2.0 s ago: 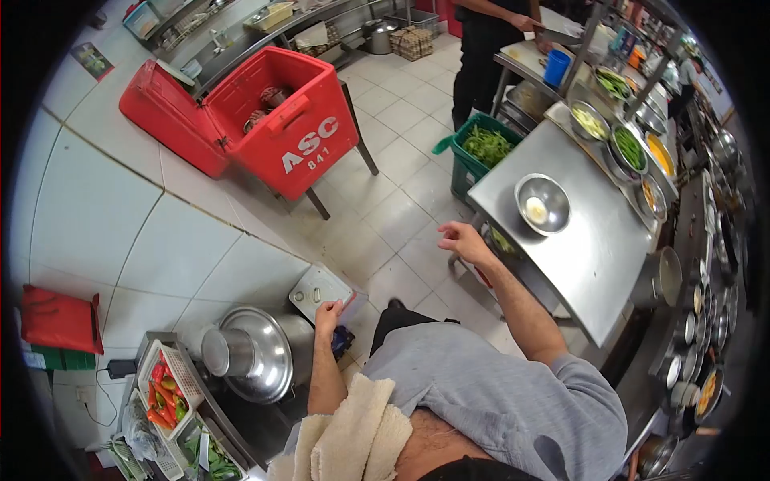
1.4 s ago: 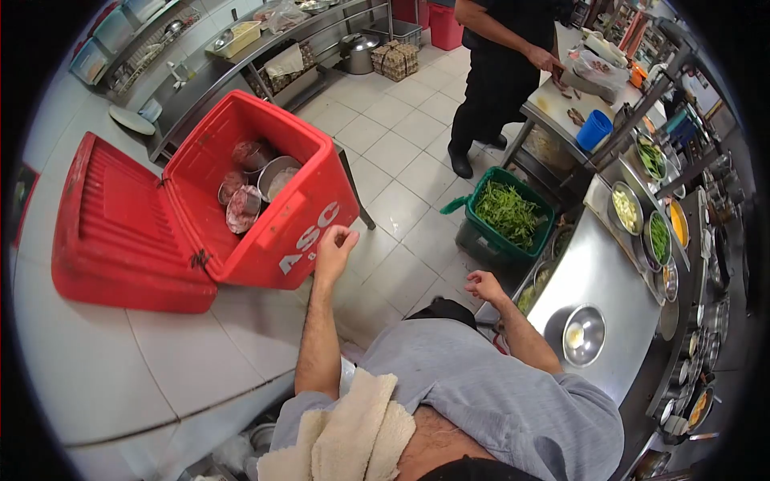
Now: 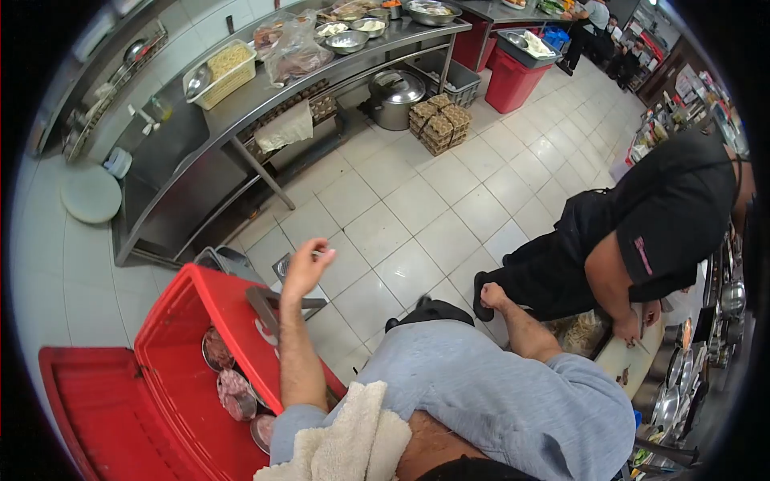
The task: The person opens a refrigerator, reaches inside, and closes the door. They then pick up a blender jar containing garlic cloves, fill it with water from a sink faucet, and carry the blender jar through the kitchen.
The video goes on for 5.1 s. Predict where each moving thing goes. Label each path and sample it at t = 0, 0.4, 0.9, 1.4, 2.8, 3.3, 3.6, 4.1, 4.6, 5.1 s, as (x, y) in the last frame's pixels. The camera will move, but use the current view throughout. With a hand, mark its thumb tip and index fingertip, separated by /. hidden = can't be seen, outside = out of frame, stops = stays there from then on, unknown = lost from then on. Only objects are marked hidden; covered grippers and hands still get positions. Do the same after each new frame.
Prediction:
left hand: (331, 254)/(324, 246) (366, 185)/(360, 186) (363, 165)/(363, 169) (469, 76)/(466, 77) (579, 72)/(576, 73) (573, 79)/(569, 80) (580, 74)/(576, 77) (603, 72)/(601, 73) (604, 74)/(604, 75) (611, 78)/(610, 78)
right hand: (482, 292)/(481, 298) (457, 213)/(458, 208) (495, 163)/(497, 165) (520, 169)/(521, 170) (593, 135)/(593, 136) (625, 127)/(624, 127) (626, 117)/(625, 118) (626, 118)/(625, 119) (640, 122)/(640, 123) (640, 111)/(640, 112)

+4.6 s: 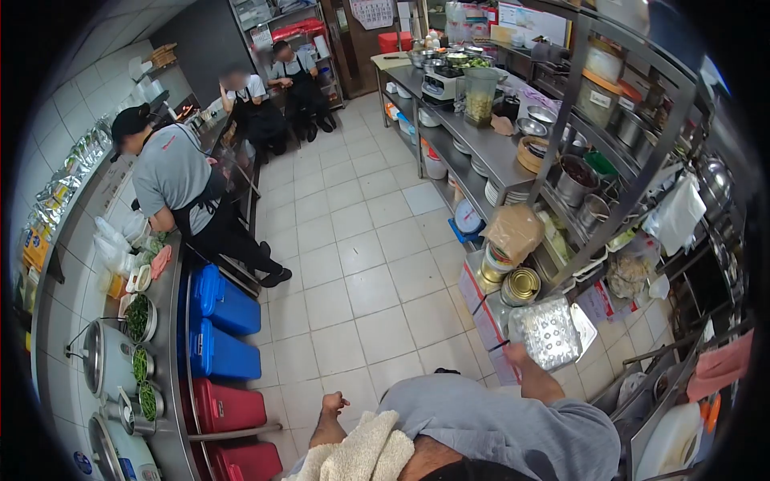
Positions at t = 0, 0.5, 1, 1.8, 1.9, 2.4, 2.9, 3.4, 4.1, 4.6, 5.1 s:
left hand: (342, 394)/(346, 399) (344, 323)/(344, 326) (336, 229)/(336, 233) (363, 169)/(363, 173) (363, 168)/(362, 172) (352, 155)/(351, 159) (355, 134)/(354, 138) (362, 101)/(362, 105) (371, 66)/(372, 67) (378, 61)/(380, 63) (380, 62)/(381, 64)
right hand: (503, 356)/(504, 356) (465, 297)/(467, 298) (448, 254)/(450, 255) (426, 161)/(428, 160) (425, 161)/(427, 161) (414, 141)/(415, 141) (393, 86)/(396, 81) (380, 71)/(381, 72) (370, 59)/(367, 63) (378, 56)/(374, 60) (380, 60)/(378, 63)

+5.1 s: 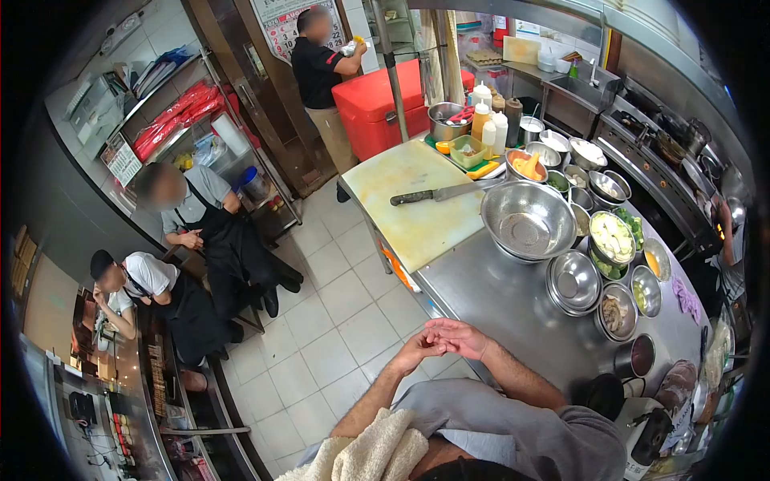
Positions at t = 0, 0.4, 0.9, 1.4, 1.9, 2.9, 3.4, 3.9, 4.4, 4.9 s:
left hand: (446, 345)/(447, 340) (443, 351)/(446, 346) (441, 356)/(442, 349) (403, 392)/(397, 391) (407, 394)/(401, 399) (386, 462)/(383, 461) (406, 474)/(401, 471) outside outside outside
right hand: (443, 330)/(428, 325) (439, 337)/(425, 331) (461, 344)/(468, 336) (471, 341)/(476, 336) (474, 339)/(475, 332) (502, 435)/(510, 435) (521, 448)/(527, 444) (554, 466)/(560, 464) (562, 461)/(565, 461) (562, 466)/(564, 466)

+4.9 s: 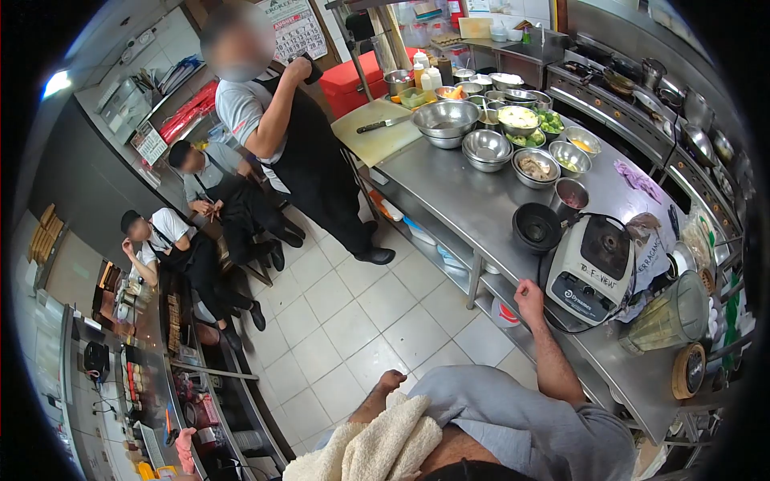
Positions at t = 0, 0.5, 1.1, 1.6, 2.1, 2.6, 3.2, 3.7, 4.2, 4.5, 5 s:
black power cord: (557, 329) (557, 329) (557, 329) (557, 329) (570, 327) (558, 272) (487, 199) (485, 228) (456, 234) (460, 240) (460, 240)
left hand: (407, 377)/(403, 378) (411, 369)/(407, 369) (504, 314)/(502, 301) (561, 294)/(549, 272) (562, 260)/(558, 246) (581, 256)/(584, 238) (487, 181)/(487, 169) (485, 207)/(480, 206) (455, 206)/(458, 210) (471, 226)/(459, 215) (453, 224)/(436, 220)
right hand: (519, 294)/(521, 291) (517, 307)/(518, 305) (596, 322)/(604, 318) (594, 309)/(619, 303) (641, 298)/(642, 285) (558, 299)/(566, 295) (599, 355)/(599, 356) (605, 358)/(605, 358) (621, 364)/(633, 360) (637, 333)/(651, 329) (655, 324)/(659, 322)

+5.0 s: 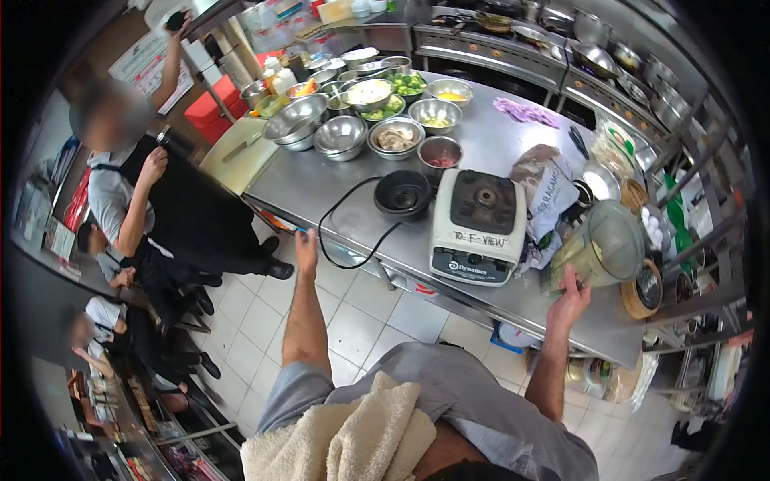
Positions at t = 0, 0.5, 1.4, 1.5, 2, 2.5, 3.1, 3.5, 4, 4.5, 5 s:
clear blender jar with garlic cloves: (596, 249) (596, 288) (338, 415) (309, 427) (272, 433) (297, 420) (421, 445) (520, 457) (586, 469) outside outside
left hand: (315, 232)/(302, 231) (330, 359)/(328, 364) (275, 423)/(278, 424) (247, 422)/(249, 420) (272, 425)/(272, 419) (298, 417)/(297, 413) (321, 408)/(318, 398) (360, 431)/(358, 424) (471, 403)/(470, 399) (462, 400)/(460, 397) (522, 397)/(521, 394)
right hand: (570, 271)/(576, 266) (593, 319)/(592, 323) (361, 467)/(374, 463) (332, 470)/(342, 463) (288, 457)/(297, 446) (318, 454)/(328, 449) outside outside outside outside outside

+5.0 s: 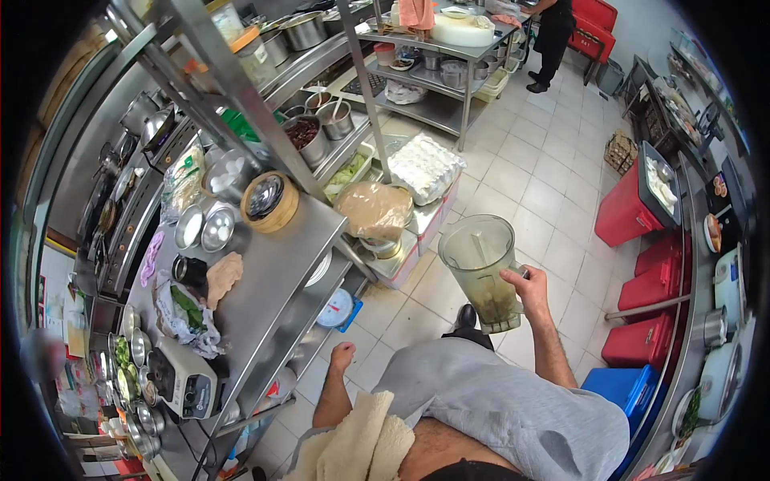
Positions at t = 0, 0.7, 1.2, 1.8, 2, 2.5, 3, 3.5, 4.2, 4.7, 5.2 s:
clear blender jar with garlic cloves: (482, 271) (548, 158) (520, 83) (464, 33) (445, 29) (386, 36) (348, 45) (321, 32) (336, 39) (325, 52) (300, 59)
left hand: (353, 347)/(353, 346) (411, 152)/(402, 145) (377, 26)/(357, 28) (360, 34)/(361, 26) (359, 33)/(363, 25) (334, 40)/(359, 37) (314, 14)/(314, 10) (276, 19)/(273, 18) (253, 32)/(251, 32) (260, 63)/(258, 65) (283, 86)/(284, 90)
right hand: (505, 274)/(511, 281) (561, 158)/(563, 163) (534, 85)/(542, 91) (476, 33)/(476, 37) (454, 27)/(455, 31) (387, 35)/(390, 39) (342, 43)/(342, 44) (323, 30)/(325, 29) (338, 37)/(338, 36) (331, 50)/(334, 50) (308, 53)/(309, 55)

